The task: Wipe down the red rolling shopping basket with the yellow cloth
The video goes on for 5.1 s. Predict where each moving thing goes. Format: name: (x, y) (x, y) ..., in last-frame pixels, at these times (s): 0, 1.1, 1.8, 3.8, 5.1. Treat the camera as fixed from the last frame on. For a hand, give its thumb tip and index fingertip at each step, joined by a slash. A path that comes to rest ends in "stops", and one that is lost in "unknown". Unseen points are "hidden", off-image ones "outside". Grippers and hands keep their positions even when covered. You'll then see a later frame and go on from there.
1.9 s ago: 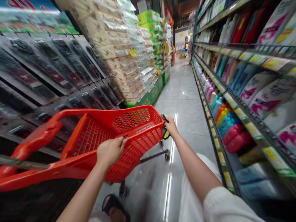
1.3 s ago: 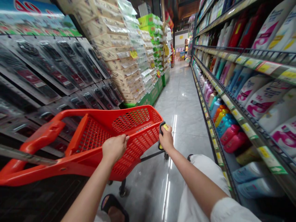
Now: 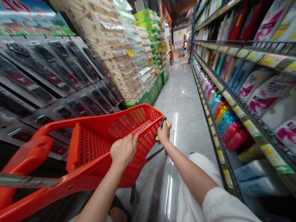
red rolling shopping basket: (113, 143) (114, 144) (114, 144) (115, 144) (82, 179)
yellow and gray cloth: (162, 127) (157, 142) (153, 125) (150, 138) (131, 138)
left hand: (136, 136)/(130, 143) (140, 133)/(133, 141) (145, 127)/(139, 136) (140, 128)/(136, 135) outside/(1, 169)
right hand: (161, 128)/(162, 118) (157, 136)/(159, 127) (151, 132)/(157, 121) (151, 137)/(154, 129) (131, 152)/(122, 145)

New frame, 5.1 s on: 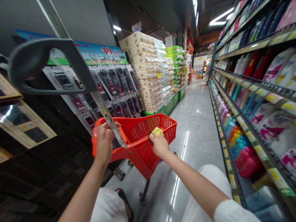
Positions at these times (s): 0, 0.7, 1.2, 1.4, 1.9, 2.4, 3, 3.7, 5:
red rolling shopping basket: (141, 141) (135, 144) (135, 143) (135, 140) (136, 138) (134, 138) (130, 140) (137, 138) (140, 134)
yellow and gray cloth: (156, 133) (142, 139) (168, 129) (177, 131) (176, 132) (156, 144) (156, 145) (147, 157) (138, 137)
left hand: (109, 129)/(115, 126) (103, 121)/(115, 138) (101, 122)/(114, 138) (102, 122)/(114, 137) (103, 121)/(115, 137) (108, 118)/(119, 134) (105, 119)/(116, 134) (109, 118)/(119, 134) (114, 118)/(124, 131)
right hand: (155, 143)/(149, 137) (141, 151)/(135, 145) (167, 139)/(161, 131) (177, 130)/(176, 124) (174, 129)/(176, 127) (152, 139)/(152, 135) (154, 144)/(154, 135) (144, 165)/(141, 155) (134, 148)/(136, 137)

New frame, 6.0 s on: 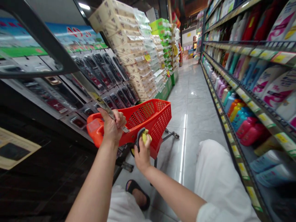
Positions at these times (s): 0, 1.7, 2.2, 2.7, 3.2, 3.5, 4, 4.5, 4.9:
red rolling shopping basket: (140, 125) (146, 122) (142, 124) (138, 125) (136, 125) (135, 129) (137, 127) (139, 128) (138, 125)
yellow and gray cloth: (142, 138) hidden (152, 147) (146, 139) (138, 128) (157, 119) (149, 122) (163, 117) (171, 113)
left hand: (100, 106)/(118, 122) (106, 103)/(124, 122) (101, 106)/(121, 122) (92, 112)/(119, 123) (95, 112)/(116, 125) (96, 112)/(115, 128) (100, 111)/(118, 127) (104, 110)/(117, 127) (106, 109)/(117, 128)

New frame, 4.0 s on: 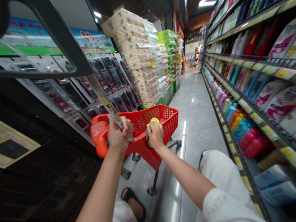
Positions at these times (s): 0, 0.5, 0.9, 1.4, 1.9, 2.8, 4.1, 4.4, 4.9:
red rolling shopping basket: (144, 131) (146, 132) (145, 130) (143, 131) (146, 132) (151, 129) (149, 127) (148, 128) (147, 131)
yellow and gray cloth: (153, 126) (167, 123) (174, 119) (154, 137) (162, 139) hidden hidden (153, 140) (163, 140)
left hand: (109, 113)/(125, 130) (113, 112)/(125, 131) (115, 111)/(125, 131) (119, 112)/(126, 130) (116, 112)/(123, 131) (122, 111)/(129, 128) (123, 111)/(130, 125) (123, 111)/(130, 125) (119, 109)/(128, 126)
right hand: (148, 127)/(147, 130) (163, 128)/(163, 120) (174, 118)/(175, 115) (153, 138)/(152, 130) (161, 145)/(158, 136) unknown

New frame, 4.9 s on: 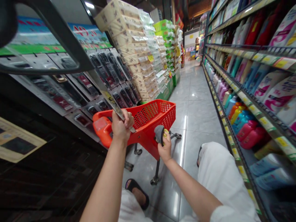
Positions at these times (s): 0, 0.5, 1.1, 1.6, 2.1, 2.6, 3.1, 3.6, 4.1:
red rolling shopping basket: (144, 125) (143, 127) (143, 130) (143, 131) (139, 134) (137, 135) (139, 134) (137, 136) (137, 131)
yellow and gray cloth: (161, 134) (150, 125) (143, 146) (153, 150) (105, 84) (33, 59) (26, 41) (128, 73) (157, 115)
right hand: (160, 143)/(156, 134) (150, 138)/(142, 130) (138, 156)/(133, 147) (152, 157)/(146, 154) (102, 96)/(97, 88) (43, 89)/(22, 68) outside (121, 97)/(111, 80) (163, 121)/(153, 116)

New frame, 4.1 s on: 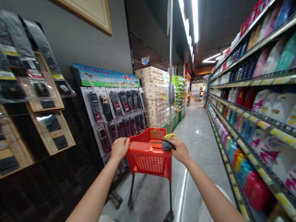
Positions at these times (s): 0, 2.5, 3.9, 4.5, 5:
red rolling shopping basket: (149, 152) (154, 148) hidden (158, 151) (161, 149)
yellow and gray cloth: (169, 142) (181, 139) (169, 140) (169, 142) (171, 144)
left hand: (128, 140)/(129, 143) (150, 135)/(148, 144) unknown
right hand: (173, 147)/(166, 142) (177, 140)/(175, 140) (167, 142)/(165, 142) (163, 150)/(161, 145) unknown

